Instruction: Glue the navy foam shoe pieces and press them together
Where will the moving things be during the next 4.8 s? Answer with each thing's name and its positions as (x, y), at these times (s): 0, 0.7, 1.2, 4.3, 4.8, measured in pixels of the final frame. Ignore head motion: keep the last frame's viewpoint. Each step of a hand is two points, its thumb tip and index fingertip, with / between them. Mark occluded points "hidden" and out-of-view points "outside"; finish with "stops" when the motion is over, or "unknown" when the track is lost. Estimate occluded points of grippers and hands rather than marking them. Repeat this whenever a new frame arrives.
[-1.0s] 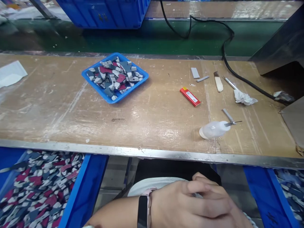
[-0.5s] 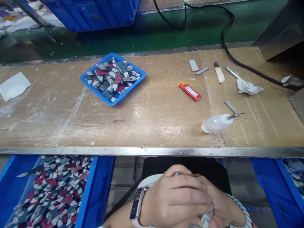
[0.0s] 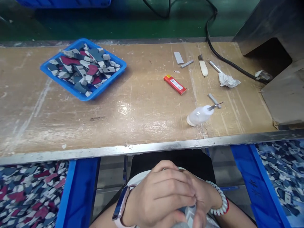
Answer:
navy and white foam shoe piece: (187, 216) (191, 216) (188, 182) (182, 173) (182, 172)
left hand: outside/(198, 206) outside/(200, 208) (197, 190)/(199, 181) (188, 177)/(191, 172) (193, 179)/(191, 171)
right hand: outside/(168, 205) outside/(171, 209) (193, 182)/(169, 183) (187, 167)/(161, 171) unknown

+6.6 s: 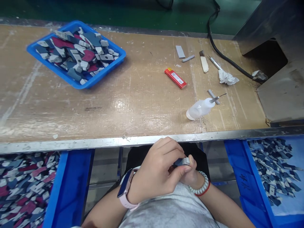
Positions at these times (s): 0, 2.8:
navy and white foam shoe piece: (181, 162) (186, 199)
left hand: (190, 169)/(188, 162) (189, 202)/(194, 189)
right hand: (187, 156)/(164, 155) (185, 205)/(167, 203)

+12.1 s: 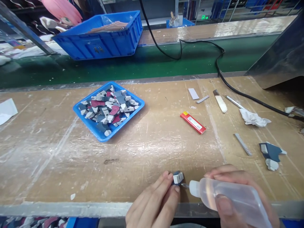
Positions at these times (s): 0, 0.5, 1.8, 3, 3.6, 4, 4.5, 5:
translucent glue bottle with needle tip: (230, 199) (236, 196) outside outside (291, 192) (270, 216) stops
navy and white foam shoe piece: hidden (176, 178) (196, 191) (193, 189) (195, 201) outside hidden hidden
right hand: (216, 197)/(220, 187) (218, 193)/(216, 183) outside/(267, 214) outside/(249, 221) (299, 194)/(289, 189) (245, 209)/(274, 191) unknown

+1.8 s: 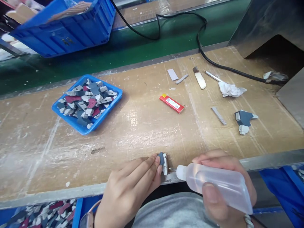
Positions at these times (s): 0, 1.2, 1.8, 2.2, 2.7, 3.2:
translucent glue bottle with needle tip: (216, 184) (200, 198) (231, 147) (201, 167) stops
navy and white foam shoe piece: (162, 162) (162, 161) (163, 170) (156, 211) outside hidden
left hand: (158, 168)/(161, 167) (156, 164)/(160, 168) (156, 181)/(160, 169) outside/(153, 202) unknown
right hand: (203, 181)/(207, 167) (176, 197)/(189, 175) (238, 147)/(238, 146) (198, 168)/(221, 149) unknown

